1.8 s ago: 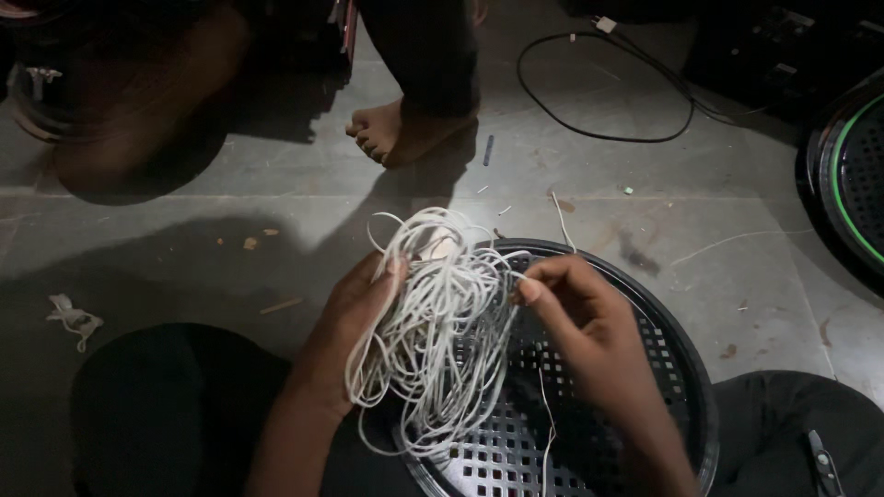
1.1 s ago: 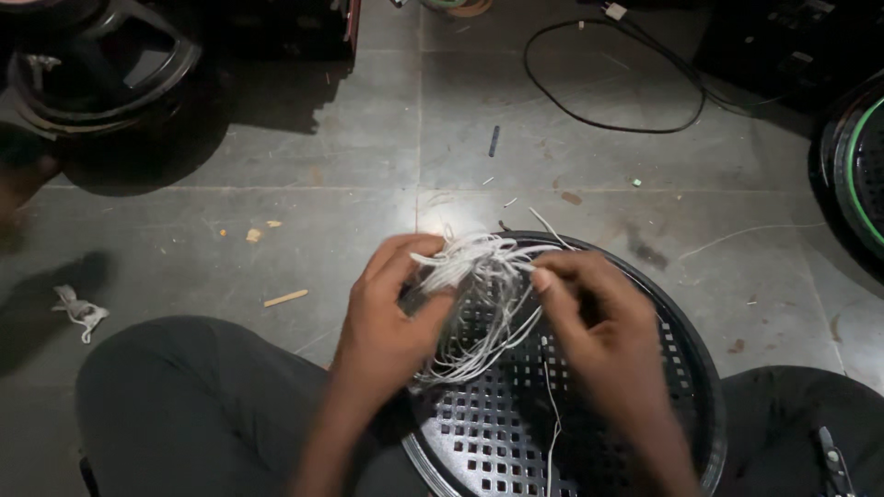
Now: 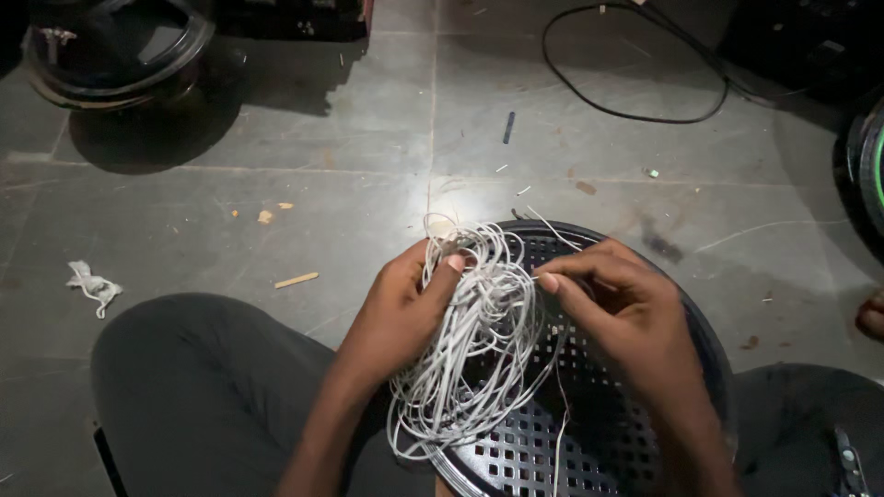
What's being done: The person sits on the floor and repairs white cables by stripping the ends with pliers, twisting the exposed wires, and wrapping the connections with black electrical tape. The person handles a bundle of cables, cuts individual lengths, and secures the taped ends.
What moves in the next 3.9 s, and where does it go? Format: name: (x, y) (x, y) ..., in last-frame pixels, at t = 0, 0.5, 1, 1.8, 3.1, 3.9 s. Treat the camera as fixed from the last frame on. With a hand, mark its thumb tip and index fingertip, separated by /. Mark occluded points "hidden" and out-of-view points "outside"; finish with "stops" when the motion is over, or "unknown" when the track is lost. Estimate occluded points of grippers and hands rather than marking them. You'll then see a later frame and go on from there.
bundle of white cable: (467, 331) (474, 339) (465, 337) (454, 323) (423, 276) (285, 209)
left hand: (460, 260)/(477, 263) (483, 291)/(489, 276) (472, 283)/(472, 305) (439, 254)/(440, 281) (364, 222)/(356, 242) (260, 181)/(201, 173)
right hand: (544, 293)/(538, 283) (530, 297)/(526, 276) (535, 297)/(524, 275) (443, 311)/(459, 289) (526, 456)/(531, 478) (724, 321)/(709, 312)

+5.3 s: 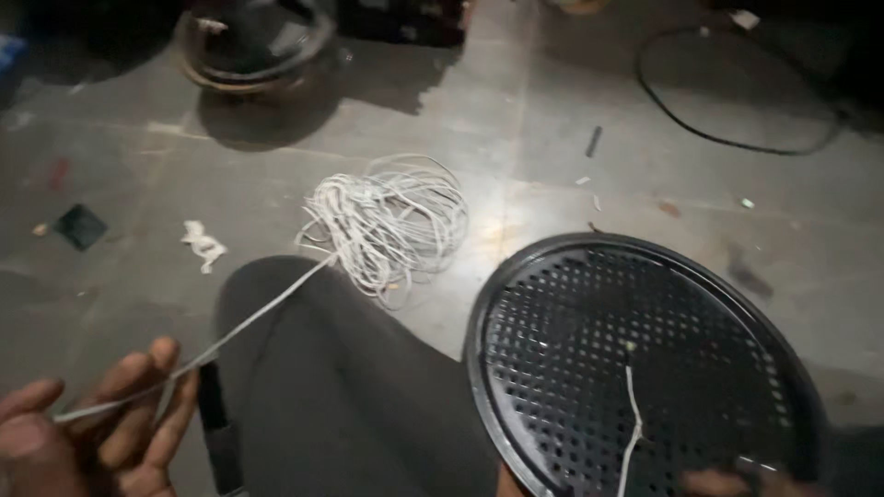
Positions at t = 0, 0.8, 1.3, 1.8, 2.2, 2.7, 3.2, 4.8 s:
bundle of white cable: (387, 228) (387, 228) (387, 228) (387, 228) (387, 228) (387, 228) (381, 254) (350, 151)
blue-handled pliers: hidden (238, 366) (231, 357) (234, 341) (290, 349) (461, 381) (626, 365) hidden
cut length of white cable: hidden hidden hidden (286, 407) (126, 487) (243, 377) (548, 314) outside
left hand: (46, 396)/(40, 380) outside outside/(173, 478) outside/(272, 466) outside/(36, 460) (173, 361)/(207, 337) (433, 219)/(411, 225) (599, 398)/(587, 402)
right hand: (686, 461)/(705, 433) (247, 319)/(261, 356) (257, 301)/(247, 335) (268, 283)/(258, 317) (311, 300)/(301, 327) (412, 399)/(393, 384) (579, 352)/(564, 365) outside

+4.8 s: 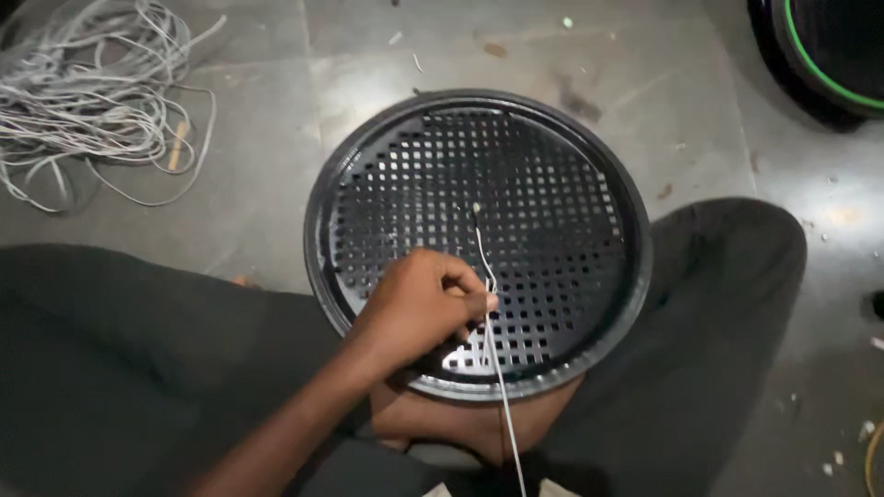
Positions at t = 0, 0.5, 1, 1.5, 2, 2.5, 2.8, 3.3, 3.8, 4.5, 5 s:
blue-handled pliers: hidden (572, 429) (466, 197) (438, 194) (428, 196) (455, 200) (469, 184) (474, 175) (491, 183) (475, 183) (453, 184)
cut length of white cable: (503, 393) (446, 274) (383, 165) (331, 123) (328, 116) (327, 122) (356, 140) (366, 148) (376, 159) (348, 155) (352, 162)
left hand: (488, 302)/(480, 308) (355, 144)/(359, 164) (403, 176)/(426, 185) (367, 138)/(386, 154) (365, 134)/(383, 149) (367, 143)/(386, 153) (415, 166)/(421, 169) (417, 173)/(409, 168) (425, 148)/(437, 157) (410, 149)/(401, 142) (413, 156)/(406, 144)
right hand: (524, 455)/(513, 458) (518, 364)/(509, 360) (431, 208)/(423, 214) (429, 208)/(421, 165) (423, 212)/(417, 172) (425, 202)/(425, 195) (430, 187)/(422, 199) (436, 177)/(440, 191) (454, 188)/(444, 206) (455, 179)/(456, 158) (440, 192)/(438, 161)

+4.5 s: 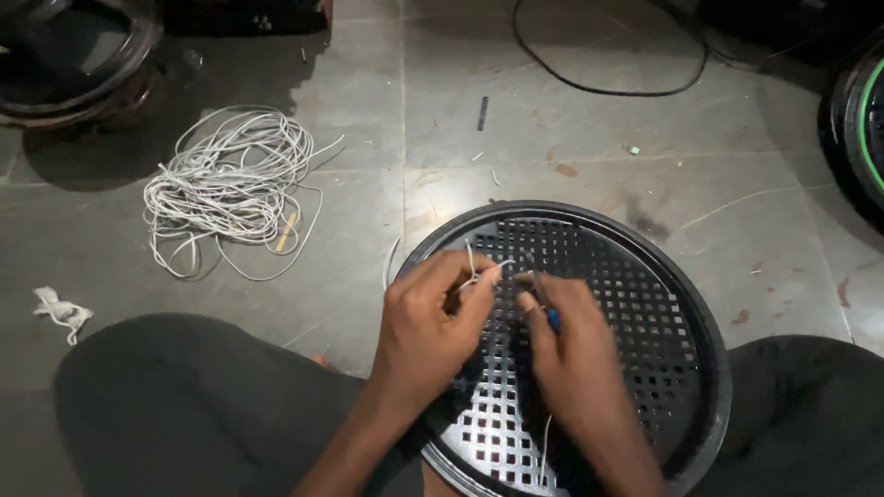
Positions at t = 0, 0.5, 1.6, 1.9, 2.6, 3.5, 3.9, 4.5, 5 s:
blue-handled pliers: (548, 311) (525, 311) (531, 244) (505, 258) (495, 265) (689, 259) (713, 300) stops
cut length of white cable: (435, 276) (436, 279) (423, 235) (423, 245) (424, 248) (379, 325) (410, 439) (415, 454) (416, 440)
left hand: (491, 277)/(483, 268) (493, 283)/(488, 271) (441, 225)/(441, 217) (448, 230)/(446, 220) (458, 237)/(446, 232) (462, 290)/(476, 286) (547, 394)/(553, 395) (554, 418)/(556, 420) (537, 401)/(528, 394)
right hand: (528, 301)/(529, 279) (512, 312)/(512, 281) (523, 244)/(519, 205) (486, 259)/(483, 220) (484, 274)/(478, 250) (666, 257)/(688, 242) (592, 420)/(590, 398) (595, 424)/(596, 401) (561, 425)/(570, 413)

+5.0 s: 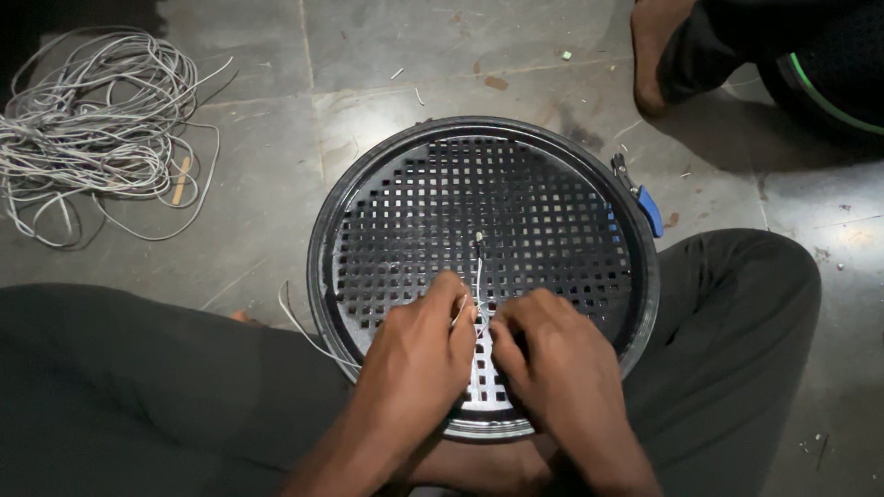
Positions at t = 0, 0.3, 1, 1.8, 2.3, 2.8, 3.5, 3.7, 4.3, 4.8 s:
cut length of white cable: (352, 364) (365, 365) (365, 383) (359, 381) (362, 380) (366, 380) (363, 377) stops
short white lead wire on grille: (479, 304) (490, 306) (471, 304) (466, 306) (460, 303) (459, 307) (453, 304) (454, 305) (448, 304) (444, 304)
left hand: (469, 309)/(461, 305) (484, 308)/(473, 306) (488, 325)/(471, 328) (478, 324)/(460, 335) (476, 322)/(466, 306) (471, 329)/(448, 290) (468, 328)/(440, 288) (466, 324)/(435, 284) stops
right hand: (496, 330)/(505, 318) (512, 324)/(516, 312) (500, 325)/(508, 315) (502, 336)/(489, 307) (495, 338)/(487, 310) (489, 318)/(496, 318) (501, 337)/(491, 312) (485, 317)/(494, 340) (483, 315)/(495, 319) (495, 339)/(485, 309)

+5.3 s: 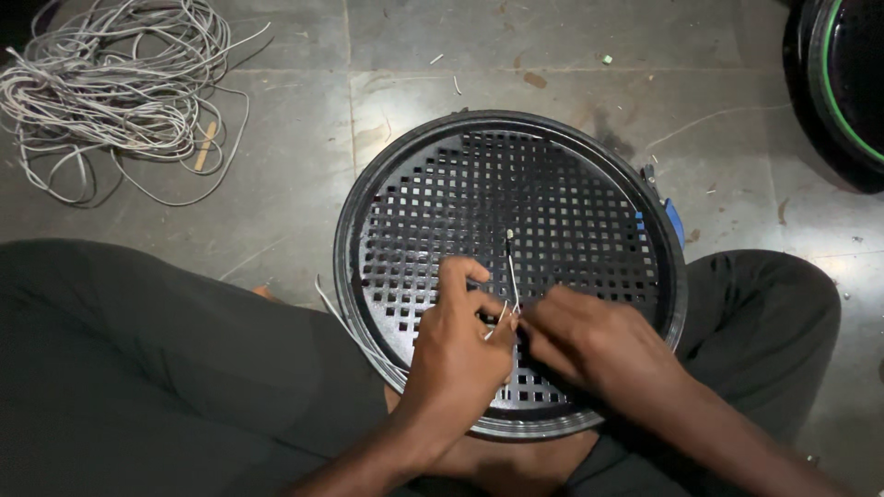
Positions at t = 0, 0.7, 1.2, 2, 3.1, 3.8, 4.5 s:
short white lead wire on grille: (517, 305) (517, 306) (514, 308) (506, 302) (509, 306) (502, 312) (500, 311)
left hand: (509, 325)/(482, 274) (514, 324)/(485, 276) (515, 325)/(507, 307) (495, 327)/(484, 288) (507, 323)/(484, 287) (496, 330)/(478, 284) (492, 335)/(479, 282)
right hand: (536, 343)/(532, 318) (536, 328)/(544, 314) (540, 325)/(531, 292) (534, 337)/(514, 309) (520, 313)/(524, 323) (535, 350)/(522, 320) (547, 350)/(519, 315)

